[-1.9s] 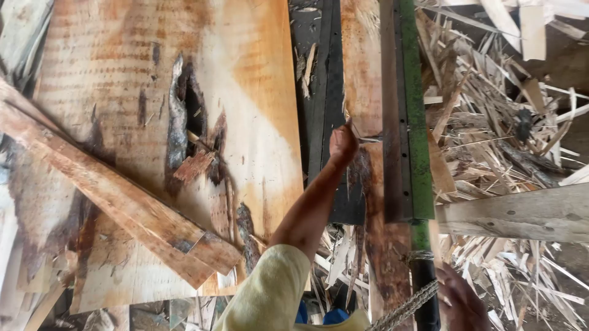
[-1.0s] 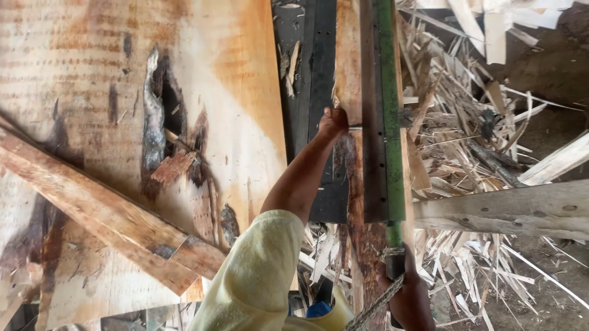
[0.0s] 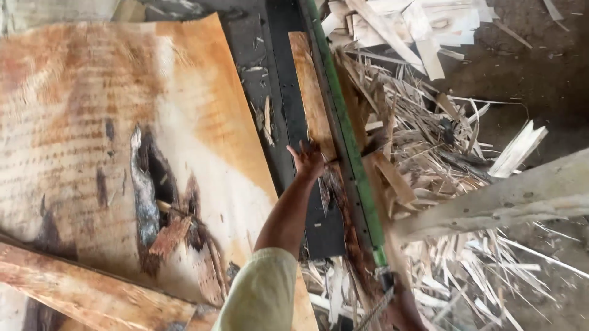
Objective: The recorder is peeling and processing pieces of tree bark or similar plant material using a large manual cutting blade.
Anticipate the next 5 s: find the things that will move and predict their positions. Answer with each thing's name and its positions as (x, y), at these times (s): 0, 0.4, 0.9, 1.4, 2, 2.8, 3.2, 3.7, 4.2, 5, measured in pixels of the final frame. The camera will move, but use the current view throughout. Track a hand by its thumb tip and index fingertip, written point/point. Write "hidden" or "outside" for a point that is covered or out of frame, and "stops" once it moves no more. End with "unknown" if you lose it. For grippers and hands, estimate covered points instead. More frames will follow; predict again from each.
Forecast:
green cutting blade with lever handle: (354, 156) (363, 171) (405, 180) (383, 243) stops
narrow orange veneer strip: (327, 156) (328, 169) (333, 165) (292, 182) (213, 293) outside outside outside outside outside
wide veneer piece with dark brown patch: (385, 211) (384, 214) (384, 217) (384, 219) (379, 232) (468, 240) (295, 160) (95, 263) stops
left hand: (336, 172)/(319, 146) (334, 164)/(313, 147) (325, 157)/(313, 147) (299, 192)/(288, 181) (209, 307)/(196, 296) outside outside outside outside outside
right hand: (393, 318)/(399, 292) (384, 304)/(394, 292) (439, 319)/(419, 285) (373, 292)/(372, 287) (381, 269)/(383, 275) (462, 204)/(478, 205) (174, 105)/(189, 106) (305, 218)/(295, 183) outside (240, 297)/(235, 303)

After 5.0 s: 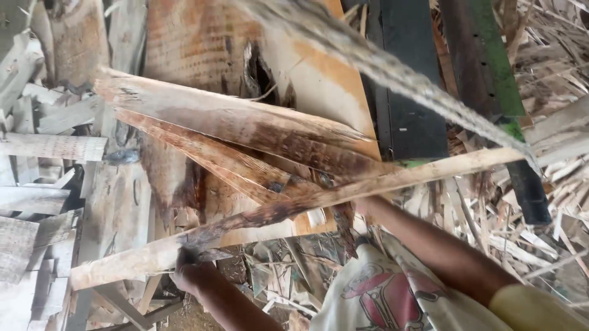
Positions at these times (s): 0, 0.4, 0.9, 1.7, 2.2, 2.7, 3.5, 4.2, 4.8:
green cutting blade with lever handle: (488, 64) (488, 64) (488, 64) (488, 64) (488, 64) (465, 38) (454, 54) (455, 52) (468, 48)
narrow orange veneer strip: (202, 239) (182, 257) (175, 249) (216, 152) (246, 148) (354, 106) (334, 113) (315, 117) (333, 112)
left hand: (180, 252)/(175, 249) (153, 269)/(148, 275) (154, 271)/(157, 261) (201, 167)/(181, 176) (246, 144)/(244, 141) (332, 115)/(330, 116) (365, 111)/(361, 112) (358, 103)/(352, 104) (307, 136)/(287, 127)
right hand: (334, 188)/(329, 194) (415, 226)/(406, 230) (461, 197)/(450, 196) (375, 138)/(380, 114) (390, 162)/(390, 138) (523, 178)/(510, 152) (468, 172)/(479, 154) (469, 172)/(472, 157) (474, 168)/(474, 163)

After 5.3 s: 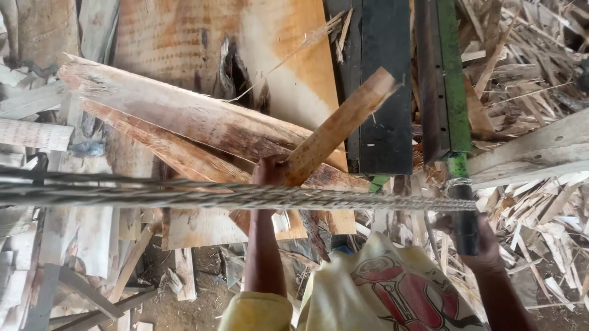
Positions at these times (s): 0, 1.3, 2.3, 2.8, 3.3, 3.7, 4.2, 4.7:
green cutting blade with lever handle: (446, 83) (467, 86) (447, 70) (445, 75) (442, 83) (439, 81) (450, 92) (448, 87)
narrow orange veneer strip: (318, 147) (397, 135) (405, 51) (419, 35) (413, 35) (412, 41) (417, 76) (400, 120)
left hand: (287, 162)/(284, 158) (386, 198)/(390, 198) (383, 135)/(379, 134) (403, 120)/(387, 98) (396, 129)/(382, 103) (396, 128)/(395, 104) (371, 167)/(373, 154) (379, 209)/(376, 195)
right hand: (471, 221)/(444, 198) (417, 195)/(414, 197) (447, 196)/(459, 179) (442, 193)/(456, 175) (442, 204)/(462, 191) (440, 203)/(451, 193) (459, 197)/(451, 190) (403, 200)/(398, 198)

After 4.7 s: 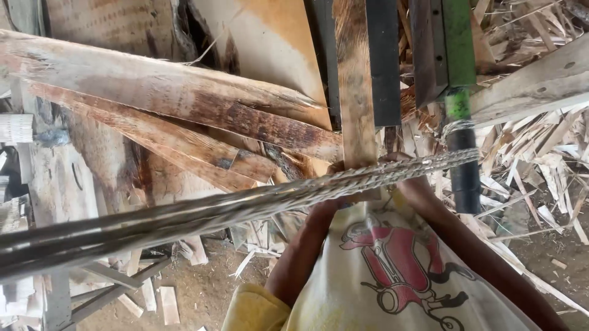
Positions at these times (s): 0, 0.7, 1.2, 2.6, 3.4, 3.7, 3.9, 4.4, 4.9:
narrow orange veneer strip: (356, 97) (335, 90) (357, 83) (189, 125) stops
wide veneer piece with dark brown patch: (175, 94) (175, 94) (175, 94) (211, 88) (225, 73) (243, 69) (249, 64) (288, 42) outside
left hand: (362, 176)/(357, 163) (354, 174)/(349, 158) (378, 160)/(374, 146) (246, 136)/(231, 129) (201, 93)/(211, 87) (206, 72)/(218, 69) (224, 72)/(232, 77) (252, 44)/(252, 34) outside
right hand: (385, 165)/(381, 163) (408, 168)/(412, 161) (376, 191)/(368, 182) (315, 142)/(305, 126) (337, 186)/(319, 166) (331, 173)/(315, 158) (328, 178)/(325, 156) (324, 159)/(337, 132) (372, 163)/(384, 138)

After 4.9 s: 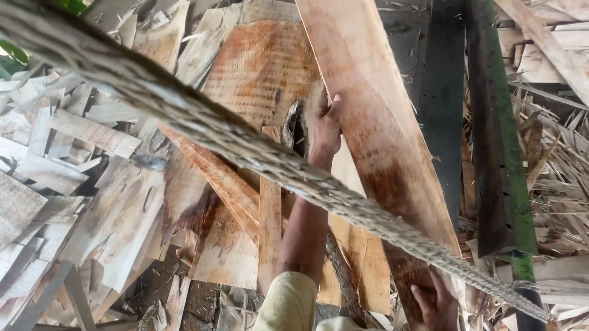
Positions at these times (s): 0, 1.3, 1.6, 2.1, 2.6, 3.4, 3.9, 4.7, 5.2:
green cutting blade with lever handle: (502, 152) (502, 152) (502, 152) (502, 152) (502, 152) (502, 152) (497, 161) (464, 158) (453, 161)
wide veneer piece with dark brown patch: (382, 133) (377, 158) (369, 158) (361, 167) (398, 170) (427, 194) (429, 197) (426, 194) (424, 194)
left hand: (338, 99)/(334, 84) (367, 164)/(368, 161) (364, 167)/(357, 171) (357, 167)/(352, 160) (390, 155)/(383, 151) (405, 209)/(399, 189) (403, 200)/(403, 181) (411, 197)/(408, 179) (415, 194)/(409, 178)
right hand: (415, 287)/(431, 266) (438, 178)/(442, 168) (437, 201)/(434, 197) (450, 285)/(454, 271) outside (451, 317)/(453, 324) (487, 316)/(493, 298) (466, 306)/(484, 282) (459, 304)/(473, 279)

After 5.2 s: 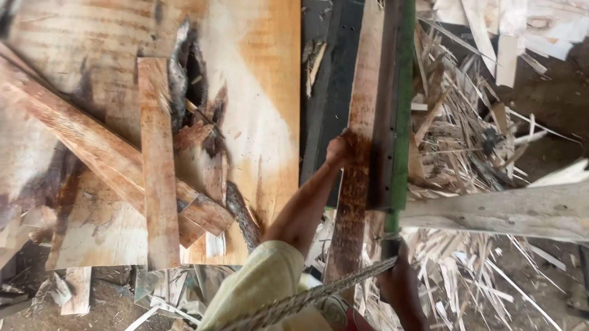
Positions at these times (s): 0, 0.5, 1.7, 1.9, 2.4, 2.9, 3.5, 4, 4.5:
green cutting blade with lever handle: (394, 120) (427, 126) (410, 126) (406, 129) (404, 129) (389, 115) (436, 126) (427, 125) (427, 109)
left hand: (351, 143)/(345, 125) (355, 145)/(348, 122) (357, 141)/(349, 110) (359, 141)/(350, 109) (355, 134)/(346, 111) (357, 132)/(346, 109) (355, 143)/(348, 129) (360, 148)/(349, 138) (359, 149)/(353, 118)
right hand: (385, 261)/(399, 236) (387, 260)/(410, 233) (386, 258)/(405, 229) (384, 254)/(403, 227) (388, 257)/(407, 230) (367, 252)/(377, 236) (392, 255)/(403, 240) stops

